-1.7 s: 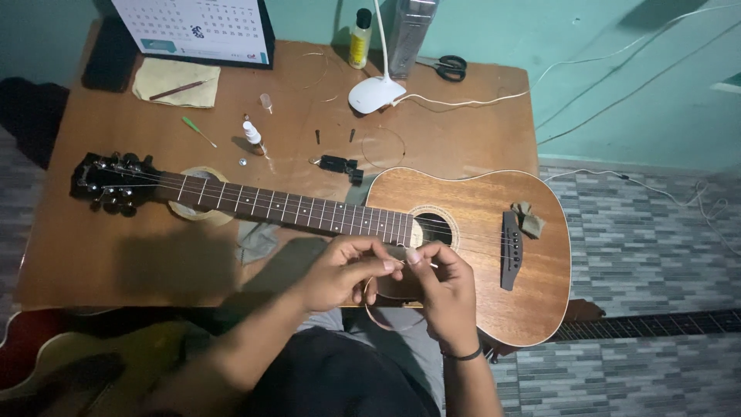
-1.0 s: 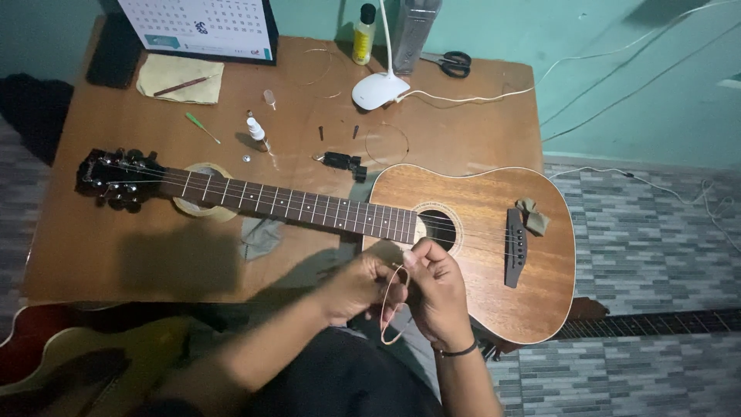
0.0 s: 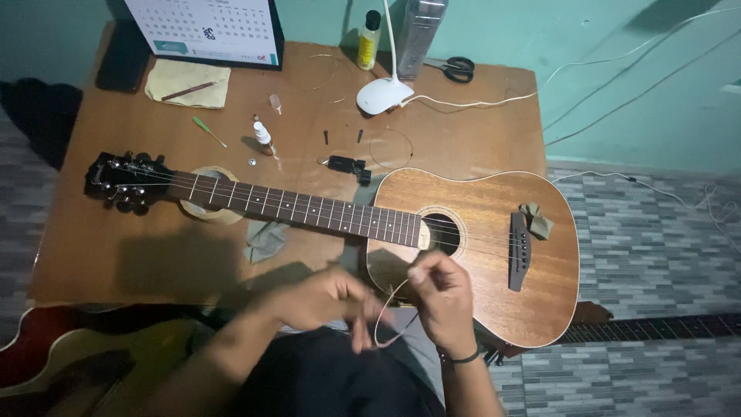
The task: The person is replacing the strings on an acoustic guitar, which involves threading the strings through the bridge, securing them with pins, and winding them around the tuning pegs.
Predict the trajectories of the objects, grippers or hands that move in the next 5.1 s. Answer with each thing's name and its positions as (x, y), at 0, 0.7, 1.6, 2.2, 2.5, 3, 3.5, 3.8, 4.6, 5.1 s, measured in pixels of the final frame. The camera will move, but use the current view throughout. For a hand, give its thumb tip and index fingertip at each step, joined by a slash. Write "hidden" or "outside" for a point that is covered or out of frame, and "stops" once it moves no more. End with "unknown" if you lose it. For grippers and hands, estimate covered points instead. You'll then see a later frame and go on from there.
bronze guitar string: (388, 310) (391, 285) (388, 292) (384, 266) (383, 270) (383, 271) (363, 245) (346, 277) (366, 355) (375, 314)
left hand: (376, 314)/(375, 334) (383, 270)/(403, 265) (396, 285)/(361, 288) (383, 257)/(365, 261) (383, 257)/(355, 265) (373, 239)/(345, 252) (296, 189)/(302, 220) (276, 188)/(285, 219) (318, 259)/(295, 283) (350, 266)/(317, 300)
right hand: (410, 270)/(415, 280) (420, 247)/(422, 264) (403, 277)/(407, 288) (416, 267)/(417, 242) (406, 279)/(412, 258) (418, 266)/(411, 257) (449, 247)/(411, 251) (487, 244)/(446, 232) (468, 306)/(473, 299) (408, 363)/(389, 369)

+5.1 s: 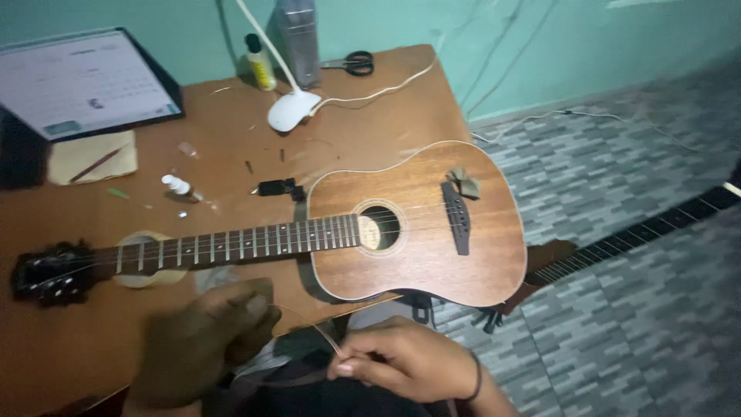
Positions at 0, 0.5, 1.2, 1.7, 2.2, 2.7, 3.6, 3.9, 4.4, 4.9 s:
bronze guitar string: (303, 330) (304, 312) (387, 242) (369, 236) (368, 228) (358, 220) (354, 217) (350, 230) (251, 225) (276, 256)
left hand: (264, 292)/(243, 335) (267, 314)/(233, 351) (354, 243)/(352, 268) (320, 230)/(322, 257) (313, 230)/(319, 256) (310, 226)/(317, 246) (310, 225)/(316, 250) (309, 233)/(316, 257) (220, 234)/(232, 252) (368, 264)/(363, 230)
right hand: (343, 367)/(334, 378) (451, 316)/(444, 318) (502, 232)/(496, 234) (493, 232)/(492, 226) (485, 225)/(485, 218) (477, 214)/(476, 212) (470, 217)/(465, 215) (454, 234)/(453, 226) (423, 240)/(416, 229) (407, 261)/(395, 249)

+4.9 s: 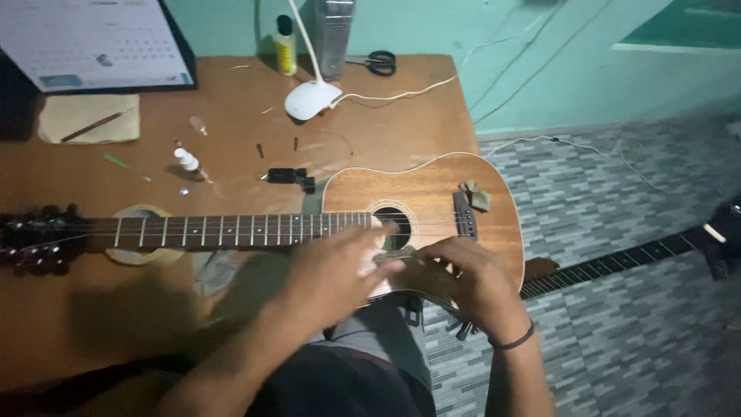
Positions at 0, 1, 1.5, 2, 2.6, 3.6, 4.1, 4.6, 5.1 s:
bronze guitar string: (301, 249) (283, 257) (277, 258) (266, 264) (241, 274) (244, 273) (263, 260) (283, 258) (284, 255)
black bridge pin: (295, 144) (295, 144) (295, 144) (295, 144) (295, 144) (305, 132) (494, 242) (483, 239) (475, 239)
left hand: (397, 267)/(391, 233) (457, 225)/(448, 230) (449, 232)/(439, 239) (443, 234)/(436, 240) (427, 246)/(430, 249) (407, 257)/(406, 262) (451, 245)/(448, 245) (466, 239)/(458, 239) (466, 237)/(458, 236)
right hand: (427, 268)/(419, 255) (486, 237)/(482, 225) (475, 246)/(474, 237) (463, 248)/(464, 235) (396, 175)/(395, 169) (309, 140)/(307, 134) (490, 247)/(501, 236) (483, 241)/(490, 224) (479, 244)/(482, 238)

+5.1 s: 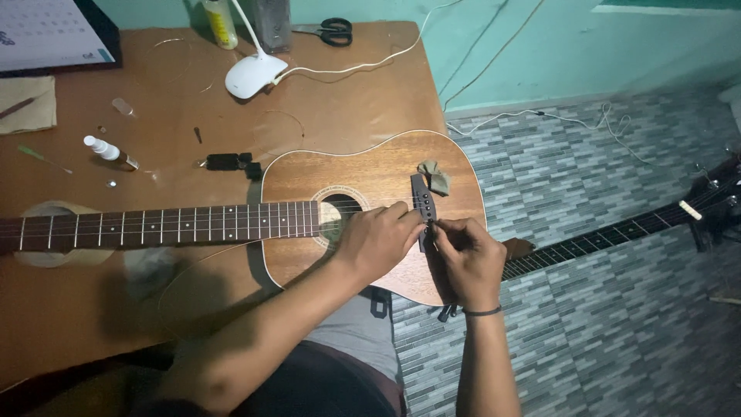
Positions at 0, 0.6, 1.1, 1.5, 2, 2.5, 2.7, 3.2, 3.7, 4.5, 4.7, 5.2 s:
bronze guitar string: (214, 253) (204, 257) (207, 256) (207, 257) (208, 257) (301, 255) (240, 295) outside (49, 335) (53, 270) (59, 257) (91, 241)
small folded olive cloth: (434, 177) (434, 177) (434, 177) (440, 218) (436, 222) (447, 196) (417, 212) (239, 305) hidden hidden hidden hidden
left hand: (420, 224)/(414, 223) (418, 220)/(411, 225) (416, 227)/(409, 230) (412, 228)/(406, 226) (412, 227)/(405, 230) (316, 264)/(316, 260) (197, 321)/(202, 318) outside outside outside outside outside
right hand: (438, 231)/(440, 224) (436, 234)/(436, 226) (452, 189)/(455, 166) (440, 223)/(442, 223) (438, 231)/(443, 230) (451, 210)/(459, 194) (375, 210)/(374, 190) outside/(17, 369) outside outside outside outside

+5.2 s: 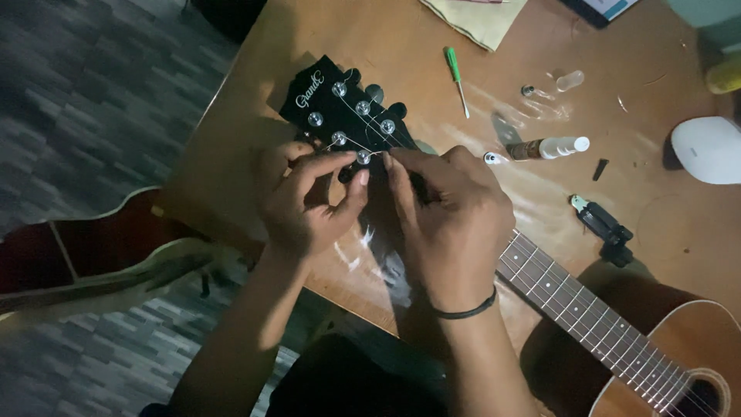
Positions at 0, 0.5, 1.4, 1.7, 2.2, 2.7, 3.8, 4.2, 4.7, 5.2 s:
bronze guitar string: (533, 305) (529, 307) (527, 310) (525, 311) (521, 310) (527, 321) (549, 350) (545, 348) (553, 350) (522, 333)
left hand: (362, 170)/(342, 155) (357, 168)/(346, 149) (355, 165)/(348, 148) (356, 168)/(349, 148) (350, 163)/(351, 149) (342, 164)/(337, 156) (358, 165)/(341, 158) (350, 163)/(348, 165) stops
right hand: (393, 160)/(394, 154) (396, 164)/(397, 157) (403, 164)/(397, 163) (390, 167)/(389, 166) (383, 164)/(386, 168) (405, 189)/(401, 182) (424, 205)/(424, 200) (430, 208)/(428, 199) (395, 203)/(405, 193) (371, 164)/(382, 167)

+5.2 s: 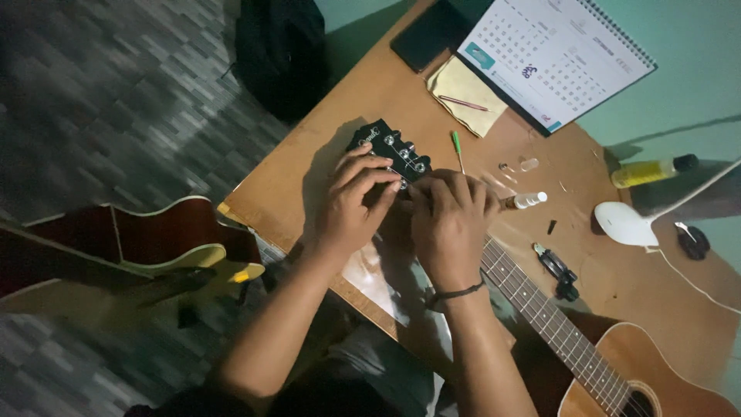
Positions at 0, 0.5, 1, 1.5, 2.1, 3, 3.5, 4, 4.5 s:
bronze guitar string: (515, 307) (513, 306) (540, 329) (525, 312) stops
right hand: (414, 185)/(421, 188) (416, 189)/(418, 189) (410, 200)/(415, 192) (382, 202)/(374, 215) (392, 201)/(385, 203) (386, 195)/(386, 200) (388, 204)/(387, 204) (396, 205)/(387, 205) (392, 199)/(371, 201)

